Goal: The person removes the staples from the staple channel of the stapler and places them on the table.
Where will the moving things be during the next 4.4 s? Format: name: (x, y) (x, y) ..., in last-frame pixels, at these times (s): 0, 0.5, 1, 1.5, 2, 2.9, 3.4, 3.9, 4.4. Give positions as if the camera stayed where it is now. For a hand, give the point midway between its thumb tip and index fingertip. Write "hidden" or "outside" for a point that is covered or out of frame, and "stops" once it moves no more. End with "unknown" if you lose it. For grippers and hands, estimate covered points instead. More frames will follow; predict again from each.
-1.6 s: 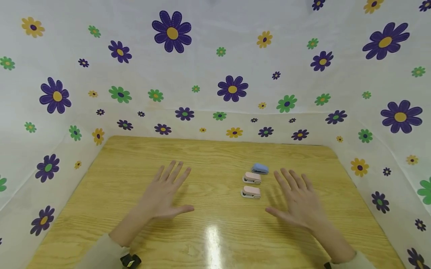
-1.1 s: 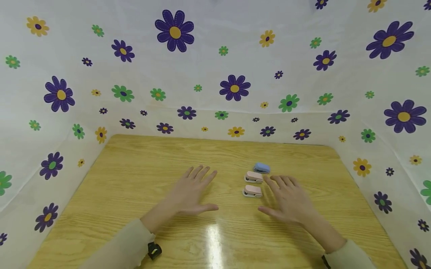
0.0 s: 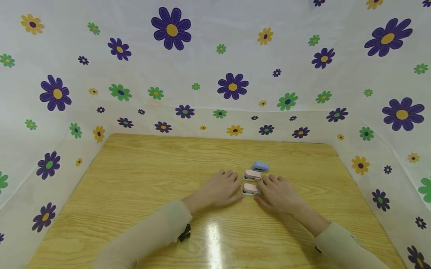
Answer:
pink mini stapler: (251, 189) (249, 190) (231, 193) (209, 190) (197, 186) (195, 188) (193, 188) stops
left hand: (242, 187) (243, 186) (225, 191) (203, 190) (193, 187) stops
right hand: (258, 191) (255, 191) (239, 193) (218, 190) (205, 182) (201, 187) (199, 189) stops

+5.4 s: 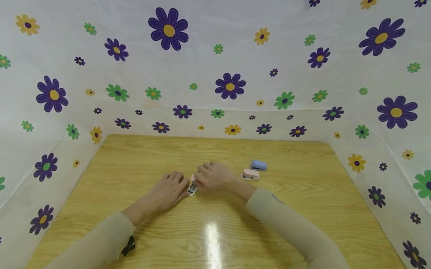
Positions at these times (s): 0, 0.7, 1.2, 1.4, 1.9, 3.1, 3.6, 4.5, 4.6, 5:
strip of silver staples: hidden hidden hidden hidden hidden hidden (194, 184) (188, 213) stops
right hand: (200, 177) (208, 167) (207, 166) (204, 170) (198, 180) (196, 184) (198, 186) (192, 207) (193, 206) (209, 198)

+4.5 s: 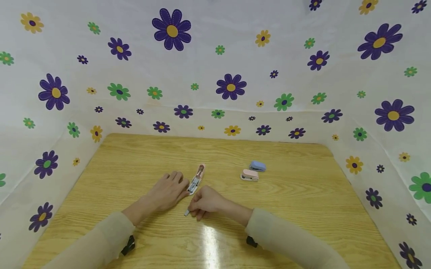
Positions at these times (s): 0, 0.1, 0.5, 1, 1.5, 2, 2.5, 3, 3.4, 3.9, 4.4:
pink mini stapler: (250, 175) (250, 175) (250, 175) (250, 175) (250, 175) (249, 175) (248, 176) (243, 180) (235, 184) (231, 187) (229, 190)
left hand: (189, 188) (189, 188) (190, 188) (216, 189) (237, 181) (244, 173) (245, 174) (239, 180) (232, 185) (226, 189) (227, 190)
right hand: (192, 207) (193, 206) (209, 197) (242, 187) (258, 180) (255, 175) (254, 176) (247, 178) (238, 181) (235, 184) (231, 188)

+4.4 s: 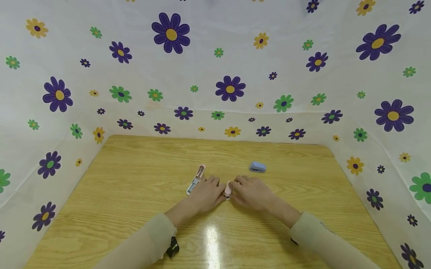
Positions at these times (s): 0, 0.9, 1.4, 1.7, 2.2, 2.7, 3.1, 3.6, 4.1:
right hand: (231, 189) (232, 187) (236, 175) (239, 171) (239, 170) (234, 184) (230, 189) (231, 190) (236, 194)

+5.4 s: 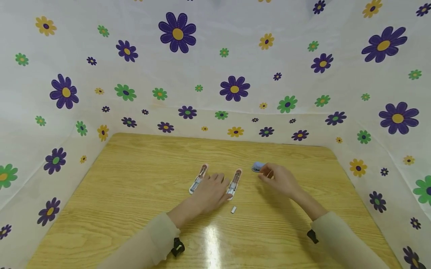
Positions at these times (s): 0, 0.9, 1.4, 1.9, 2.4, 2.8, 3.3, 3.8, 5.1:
blue mini stapler: (259, 167) (261, 167) (270, 181) (269, 188) (268, 188) (268, 188) (268, 187) (268, 187) (270, 182)
left hand: (231, 189) (254, 196) (259, 198) (261, 193) (260, 193) (264, 189) stops
right hand: (260, 174) (263, 168) (272, 181) (271, 183) (271, 184) (270, 188) (269, 188) (270, 188) (274, 169)

